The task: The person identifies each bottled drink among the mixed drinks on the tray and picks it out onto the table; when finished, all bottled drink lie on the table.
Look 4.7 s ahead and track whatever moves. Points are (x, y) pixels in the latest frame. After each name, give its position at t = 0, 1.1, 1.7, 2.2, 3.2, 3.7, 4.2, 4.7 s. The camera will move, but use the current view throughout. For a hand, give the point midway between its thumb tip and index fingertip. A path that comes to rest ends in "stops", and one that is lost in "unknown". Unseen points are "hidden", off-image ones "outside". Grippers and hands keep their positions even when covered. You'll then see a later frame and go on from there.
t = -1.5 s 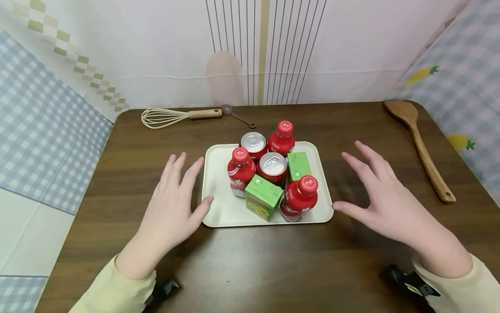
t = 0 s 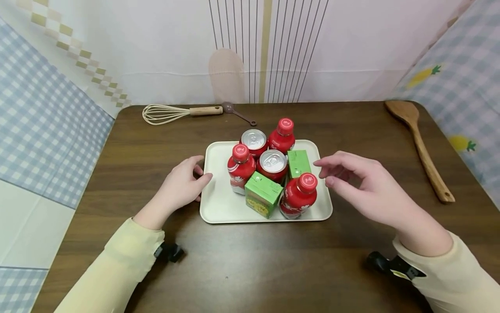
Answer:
red plastic drink bottle: (298, 195) (298, 195) (297, 194) (297, 194) (310, 192) (327, 192) (354, 179) (372, 155)
right hand: (322, 174) (305, 192) (301, 189) (301, 189) (319, 186) (338, 185) (370, 168) (389, 136)

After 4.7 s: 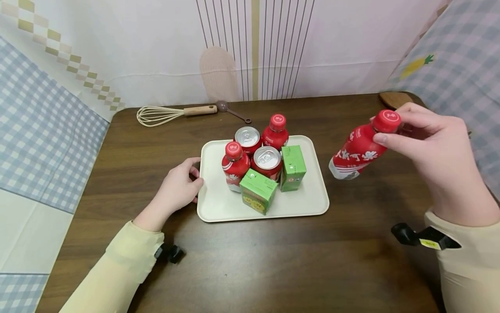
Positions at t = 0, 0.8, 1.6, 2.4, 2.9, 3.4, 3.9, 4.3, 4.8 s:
red plastic drink bottle: (360, 148) (356, 134) (355, 134) (351, 131) stops
right hand: (380, 129) (370, 119) (368, 120) (356, 126) (321, 134) (300, 131) (288, 127) (281, 128) (278, 131)

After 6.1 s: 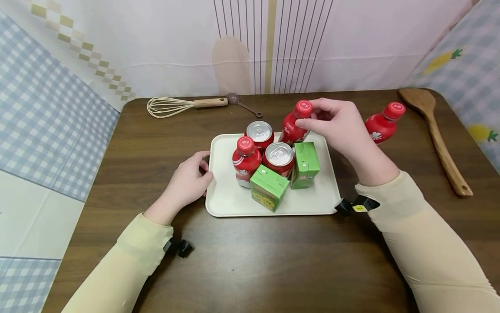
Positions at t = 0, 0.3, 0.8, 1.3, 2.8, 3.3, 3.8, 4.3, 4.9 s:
red plastic drink bottle: (295, 126) (299, 123) (317, 118) (330, 119) (372, 159) (378, 161) (385, 162) stops
right hand: (301, 115) (307, 111) (326, 101) (342, 100) (386, 141) (392, 144) (396, 144) stops

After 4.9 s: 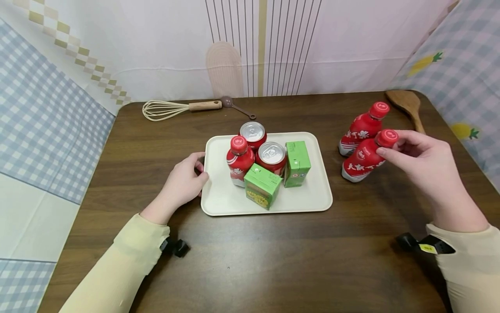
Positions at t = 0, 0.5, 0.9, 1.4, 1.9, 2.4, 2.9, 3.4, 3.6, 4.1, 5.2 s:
right hand: (383, 143) (394, 135) (374, 139) (341, 146) (306, 141) (284, 143) (261, 150) (246, 150) (242, 151) (239, 153) (236, 151)

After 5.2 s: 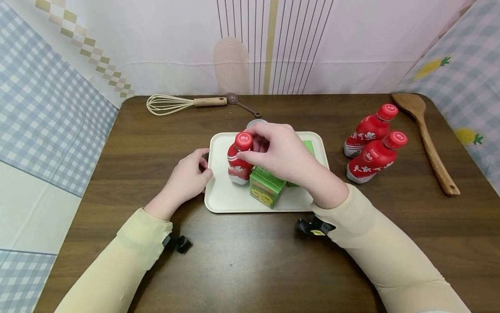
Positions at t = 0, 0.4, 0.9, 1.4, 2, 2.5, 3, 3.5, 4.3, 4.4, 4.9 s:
red plastic drink bottle: (241, 158) (234, 171) (229, 187) (238, 210) (273, 228) (312, 223) (343, 213) (362, 205) (369, 185) stops
right hand: (242, 148) (236, 162) (231, 183) (241, 206) (277, 227) (322, 221) (358, 208) (380, 201) (387, 176) stops

